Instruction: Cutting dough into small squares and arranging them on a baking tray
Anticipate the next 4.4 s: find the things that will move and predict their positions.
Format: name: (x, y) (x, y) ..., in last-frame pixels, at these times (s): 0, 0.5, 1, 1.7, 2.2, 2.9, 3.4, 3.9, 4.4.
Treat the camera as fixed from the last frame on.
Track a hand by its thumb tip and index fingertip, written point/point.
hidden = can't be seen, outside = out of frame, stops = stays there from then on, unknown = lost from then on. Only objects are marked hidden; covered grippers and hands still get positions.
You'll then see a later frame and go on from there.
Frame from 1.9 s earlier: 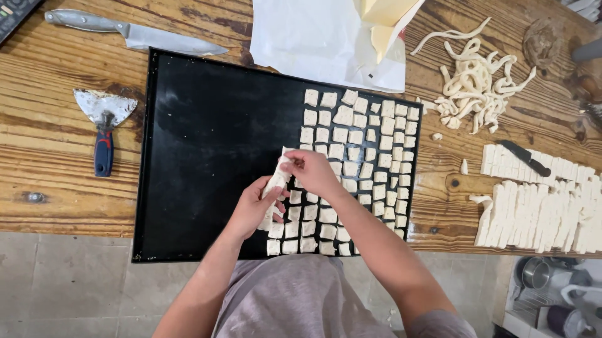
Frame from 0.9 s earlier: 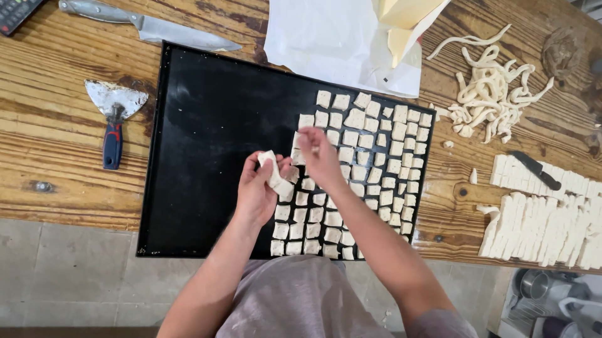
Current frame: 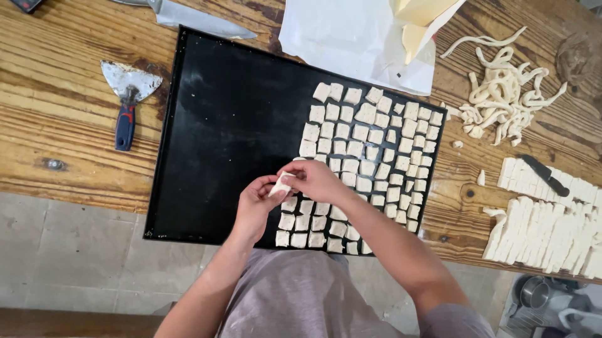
dough strip: (281, 185) (266, 229) hidden hidden hidden hidden hidden hidden hidden
short dough strip: (505, 173) (505, 173) (505, 173) (502, 177) (498, 208) (285, 256) (265, 230) (273, 197) hidden
left hand: (285, 192)/(279, 176) (266, 240)/(256, 229) (273, 226)/(265, 217) (373, 265)/(364, 248) (409, 255)/(405, 239) (290, 257)/(288, 245) (267, 236)/(260, 221) (269, 210)/(262, 199) (278, 223)/(277, 219)
right hand: (281, 177)/(279, 171) (266, 221)/(268, 209) (411, 196)/(412, 184) (494, 186)/(500, 169) (491, 217)/(487, 204) (315, 215)/(313, 206) (268, 226)/(267, 218) (271, 192)/(272, 184) (369, 187)/(376, 172)

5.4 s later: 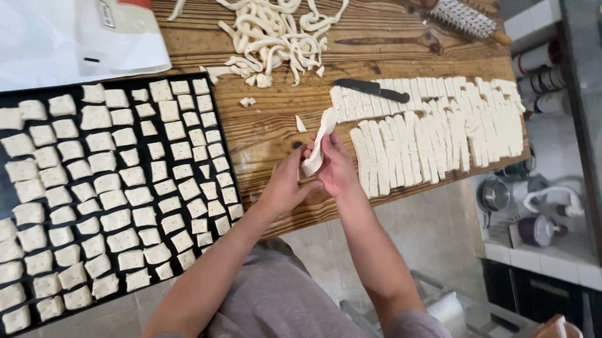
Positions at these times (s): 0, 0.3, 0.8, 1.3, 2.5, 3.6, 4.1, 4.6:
long dough strip with curled end: (319, 144) (280, 139) (144, 204) outside outside outside outside (0, 218)
left hand: (324, 185)/(307, 144) (263, 170)/(267, 144) (91, 222)/(121, 205) outside outside outside outside outside
right hand: (324, 140)/(320, 136) (302, 122)/(292, 105) (146, 174)/(147, 150) outside outside outside outside outside

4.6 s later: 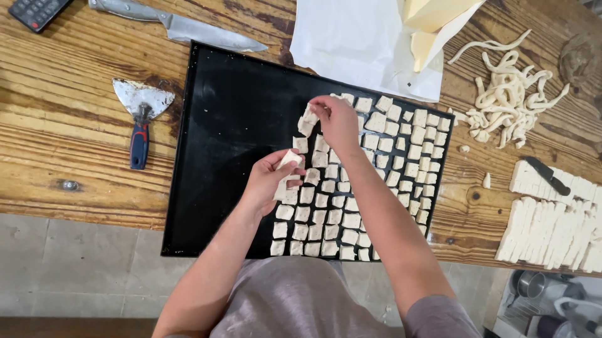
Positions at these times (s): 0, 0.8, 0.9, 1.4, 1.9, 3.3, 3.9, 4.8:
black baking tray: (309, 160) (309, 160) (309, 160) (309, 160) (309, 160) (221, 243) (266, 200) (300, 196)
long dough strip with curled end: (286, 171) (277, 164) (275, 170) (254, 228) (259, 240) hidden hidden hidden
left hand: (296, 164)/(296, 151) (281, 165)/(281, 148) (279, 175)/(276, 158) (257, 231)/(255, 219) (262, 248)/(246, 230) unknown
right hand: (310, 105)/(310, 103) (310, 87)/(313, 82) (314, 88)/(320, 82) (277, 201)/(273, 193) (261, 223)/(264, 212) (346, 266)/(339, 261) (357, 282)/(360, 293) (433, 286)/(430, 307)

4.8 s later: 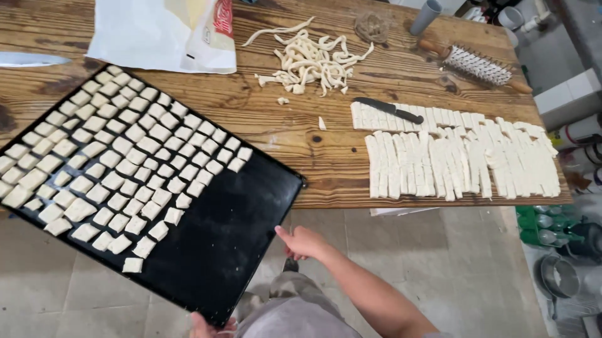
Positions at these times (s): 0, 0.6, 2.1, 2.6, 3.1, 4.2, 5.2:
black baking tray: (150, 188) (171, 174) (195, 164) stops
small triangular dough scrap: (322, 124) (323, 116) (342, 95) stops
short dough strip: (357, 115) (357, 115) (357, 115) (360, 123) (284, 200) (241, 199) hidden
left hand: (192, 314)/(230, 319) (174, 268)/(183, 267) (350, 140)/(346, 138) (356, 141)/(349, 130) (287, 201)/(289, 199) (239, 211)/(233, 199) (354, 140)/(347, 133)
right hand: (276, 228)/(288, 257) (325, 120)/(322, 113) (372, 111)/(372, 91) (360, 126)/(358, 116) (284, 191)/(280, 186) (240, 194)/(240, 189) (363, 126)/(364, 112)

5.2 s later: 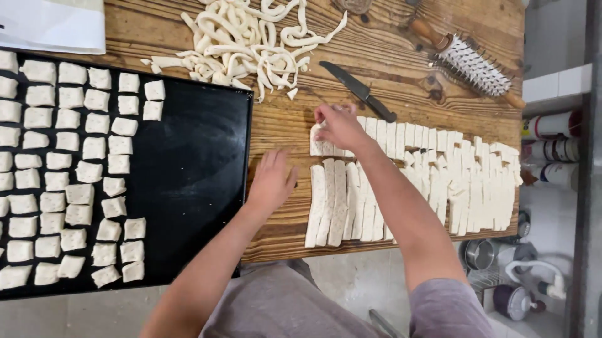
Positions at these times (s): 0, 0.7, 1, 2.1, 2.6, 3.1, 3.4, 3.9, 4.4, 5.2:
short dough strip: (317, 139) (274, 163) (165, 247) hidden hidden hidden hidden hidden hidden hidden
short dough strip: (327, 133) (327, 133) (327, 133) (327, 133) (327, 133) (335, 134) (331, 132) (186, 217) (146, 260) hidden
left hand: (296, 168)/(290, 152) (272, 176)/(271, 170) (161, 258)/(162, 241) (124, 211)/(122, 194) (192, 208)/(201, 200) (334, 149)/(326, 132) (331, 145)/(325, 124) (185, 221)/(183, 205) (151, 269)/(146, 250) (136, 280)/(135, 264)
right hand: (315, 140)/(318, 121) (284, 149)/(280, 141) (153, 202)/(147, 186) (142, 156)/(143, 149) (324, 126)/(329, 103) (334, 138)/(337, 123) (336, 128)/(335, 117) (172, 136)/(170, 117) (147, 252)/(146, 240) (165, 240)/(163, 224)

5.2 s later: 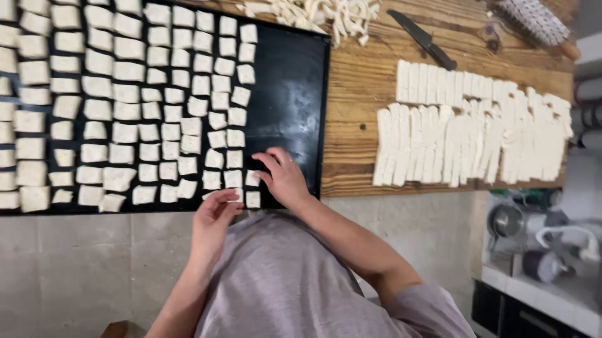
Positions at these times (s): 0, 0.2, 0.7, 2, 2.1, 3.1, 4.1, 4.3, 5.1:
long dough strip: (382, 146) (382, 146) (387, 145) (252, 165) (228, 178) (245, 165) (242, 145) (242, 145) hidden
left hand: (236, 205)/(234, 191) (238, 198)/(243, 193) (383, 170)/(371, 141) (267, 161)/(249, 145) (243, 176)/(222, 159) (250, 167)/(249, 161) (245, 143)/(243, 134) (244, 143)/(245, 132) (236, 156)/(237, 147)
right hand: (256, 172)/(256, 157) (321, 130)/(323, 114) (384, 135)/(390, 120) (305, 120)/(300, 117) (282, 140)/(279, 131) (249, 144)/(248, 138) (242, 133)/(240, 128) (259, 84)/(257, 78) (257, 63)/(259, 54)

